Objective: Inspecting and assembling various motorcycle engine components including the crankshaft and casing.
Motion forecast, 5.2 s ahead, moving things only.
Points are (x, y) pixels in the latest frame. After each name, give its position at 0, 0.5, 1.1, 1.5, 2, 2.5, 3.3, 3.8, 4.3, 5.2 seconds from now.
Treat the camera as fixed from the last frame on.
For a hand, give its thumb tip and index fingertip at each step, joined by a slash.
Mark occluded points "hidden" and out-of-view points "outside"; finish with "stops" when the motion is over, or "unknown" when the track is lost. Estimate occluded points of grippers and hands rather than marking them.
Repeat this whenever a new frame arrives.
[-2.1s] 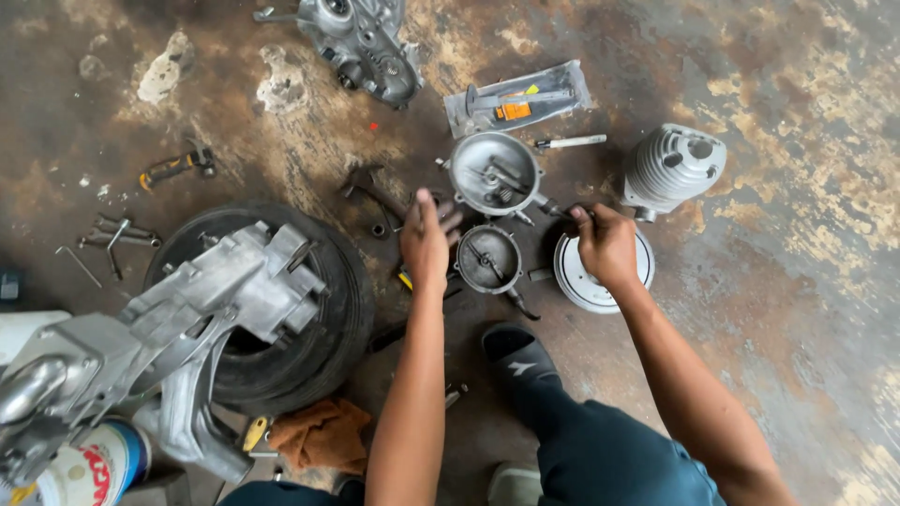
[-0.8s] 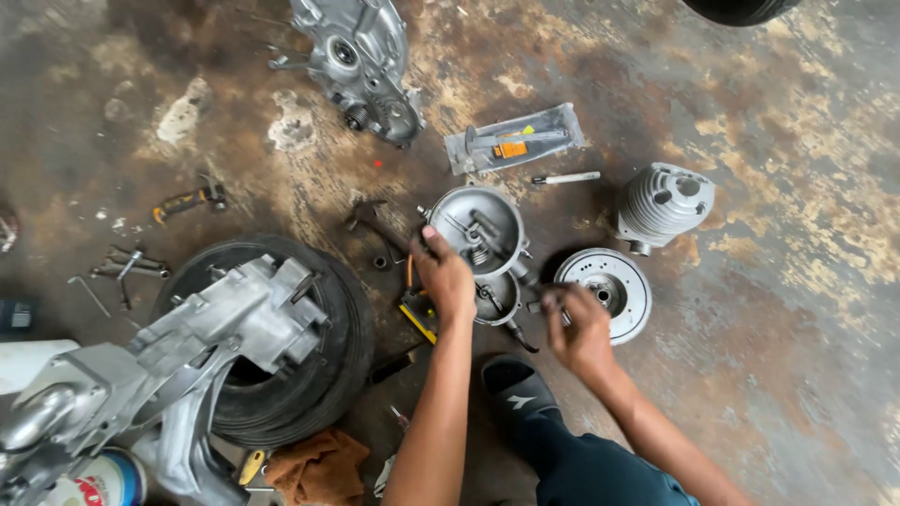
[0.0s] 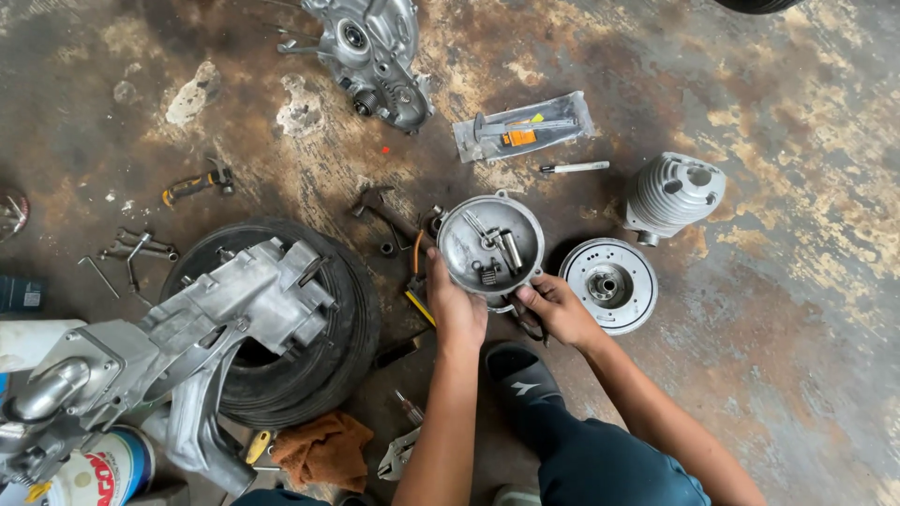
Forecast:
light silver clutch cover holding small parts: (489, 246) (498, 255) (504, 261) (510, 264) (508, 267) (507, 272) (505, 273) (504, 273) (501, 274) (495, 296)
left hand: (428, 256)/(447, 235) (428, 265)/(450, 240) (429, 281)/(451, 252) (438, 286)/(455, 256) (431, 290)/(462, 253) (426, 294)/(460, 255) (423, 293)/(456, 257) (421, 292)/(455, 258) (420, 291)/(453, 257) (420, 293)/(455, 265)
right hand: (519, 290)/(515, 301) (521, 302)/(511, 311) (537, 317)/(522, 335) (547, 318)/(526, 335) (545, 322)/(530, 341) (539, 326)/(523, 338) (534, 328)/(519, 336) (532, 328)/(519, 335) (531, 330)/(519, 329) (520, 353)/(513, 329)

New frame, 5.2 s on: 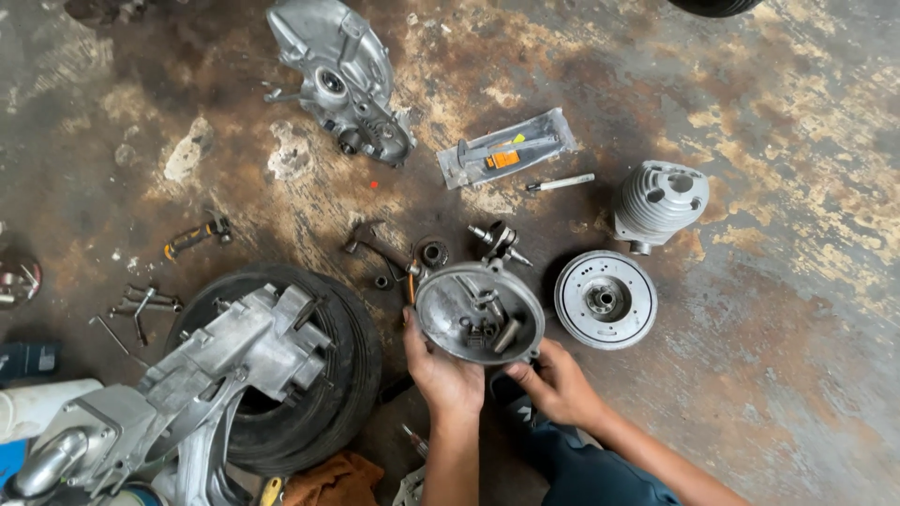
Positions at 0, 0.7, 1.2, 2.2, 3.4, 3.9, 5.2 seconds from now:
light silver clutch cover holding small parts: (478, 312) (477, 263) (494, 253) (482, 224) (532, 199) stops
dark grey clutch cover with lever: hidden hidden hidden (497, 308) (487, 286) (452, 256) (449, 264)
left hand: (402, 316)/(437, 285) (400, 283)/(434, 252) (414, 285)/(445, 245) (398, 268)/(421, 229) (475, 290)/(442, 287) (434, 274)/(406, 258) (408, 292)/(424, 267)
right hand: (507, 367)/(500, 343) (523, 331)/(515, 336) (561, 320)/(533, 322) (566, 282)/(544, 290) (550, 235)/(545, 250) (561, 248)/(557, 269) (607, 267)/(593, 291)

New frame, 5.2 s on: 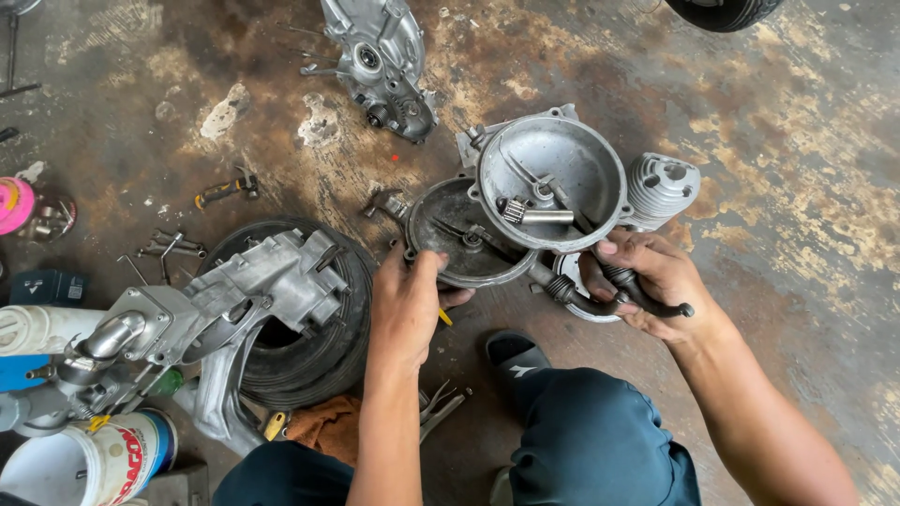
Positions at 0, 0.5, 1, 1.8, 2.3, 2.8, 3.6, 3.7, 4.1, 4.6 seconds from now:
light silver clutch cover holding small parts: (550, 183) (548, 185) (537, 191) (521, 201) (516, 205) (523, 205) (529, 211) stops
dark grey clutch cover with lever: (467, 233) (465, 233) (463, 251) (456, 260) (458, 265) (461, 271) stops
left hand: (430, 249)/(445, 232) (428, 253)/(444, 232) (435, 262)/(423, 248) (427, 273)/(390, 223) (430, 271)/(406, 222) (429, 269)/(414, 226) (433, 277)/(423, 229) stops
right hand: (610, 241)/(596, 264) (607, 244)/(591, 270) (596, 247)/(569, 263) (584, 253)/(542, 271) (583, 256)/(540, 278) (593, 258)/(549, 278) (605, 268)/(576, 282) (604, 268)/(578, 282) (604, 268)/(577, 284) (603, 270)/(584, 294)

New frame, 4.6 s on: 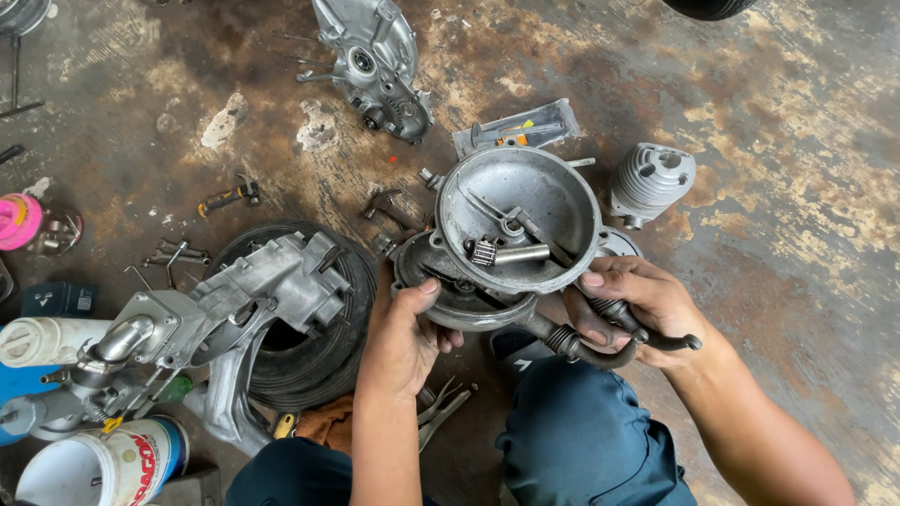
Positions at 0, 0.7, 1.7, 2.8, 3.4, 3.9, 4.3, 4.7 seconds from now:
light silver clutch cover holding small parts: (517, 219) (518, 217) (557, 163) (515, 178) (504, 195) stops
dark grey clutch cover with lever: (461, 282) (462, 280) (427, 272) (441, 268) (415, 303) (413, 317) (409, 329) (407, 325)
left hand: (424, 287)/(418, 239) (429, 296)/(407, 235) (402, 285)/(389, 259) (404, 280)/(406, 253) (372, 318)/(367, 291) (368, 321)/(350, 312) (352, 327)/(349, 319) (360, 329)/(352, 316)
right hand: (595, 273)/(578, 297) (589, 269)/(569, 289) (567, 190)/(555, 196) (525, 209)/(535, 210) (460, 240)/(437, 258) (443, 261)/(402, 291) (442, 284)/(402, 303) (436, 297)/(401, 303)

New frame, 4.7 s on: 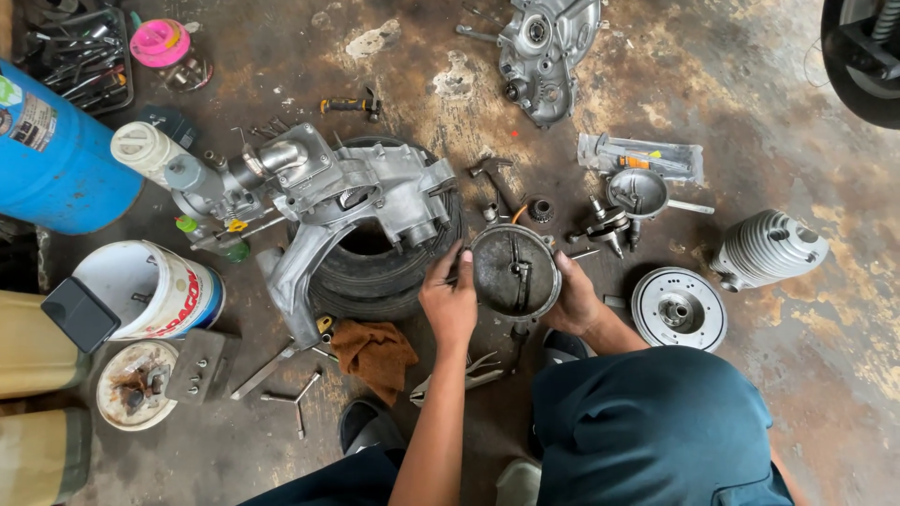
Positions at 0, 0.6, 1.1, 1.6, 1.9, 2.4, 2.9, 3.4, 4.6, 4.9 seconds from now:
dark grey clutch cover with lever: (513, 271) (513, 272) (512, 280) (509, 269) (496, 265) (492, 275) (514, 271) (573, 262) (579, 307) (556, 266)
left hand: (468, 257)/(462, 244) (535, 330)/(475, 229) (529, 323)/(501, 251) (513, 280)/(492, 228) (464, 273)/(495, 252) (447, 276)/(486, 254) (507, 263)/(524, 262) (537, 258)/(512, 247) (556, 320)/(544, 312) (532, 280)/(526, 271)
right hand: (561, 251)/(511, 251) (529, 311)/(522, 224) (526, 256)/(504, 211) (514, 218)/(496, 202) (520, 212)/(510, 202) (538, 224)/(541, 193) (556, 264)/(549, 246) (615, 267)/(600, 268) (621, 313)/(596, 316) (563, 316)/(570, 307)

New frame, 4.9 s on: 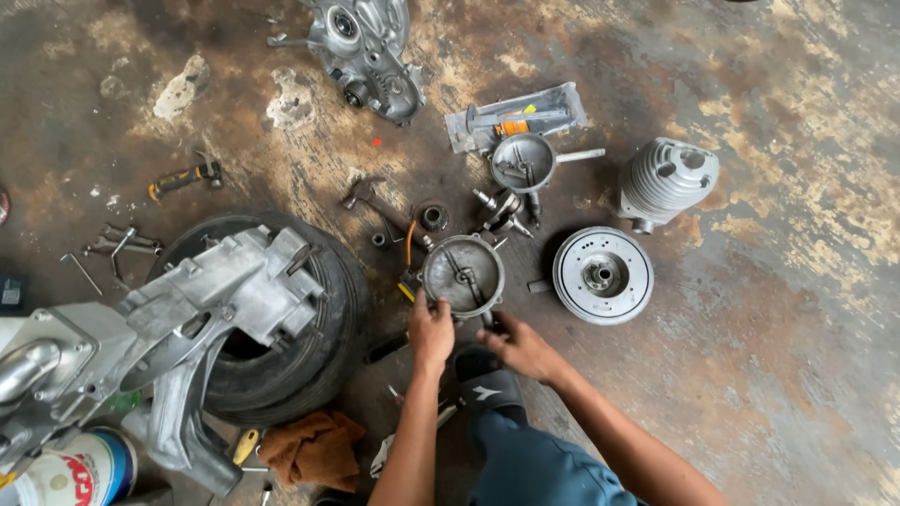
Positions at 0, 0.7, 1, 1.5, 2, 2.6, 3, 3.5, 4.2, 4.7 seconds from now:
dark grey clutch cover with lever: (463, 275) (429, 137) (435, 135) stops
steel crankshaft with connecting rod: (502, 211) (502, 211) (502, 211) (502, 211) (502, 211) (490, 187) (493, 179) (427, 281) outside (303, 492)
left hand: (444, 297)/(438, 285) (383, 211)/(378, 201) (381, 211)/(384, 201) (380, 219)/(387, 210) (403, 241)/(409, 232) (410, 253)/(416, 243) (395, 253)/(400, 241) (374, 316)/(377, 258) outside/(232, 501) outside/(248, 469)
right hand: (483, 329)/(492, 308) (428, 190)/(437, 180) (427, 182)/(438, 183) (420, 192)/(438, 175) (467, 210)/(496, 167) (470, 202)/(498, 167) (474, 198)/(498, 157) (447, 331)/(429, 214) outside (447, 330)/(424, 294)

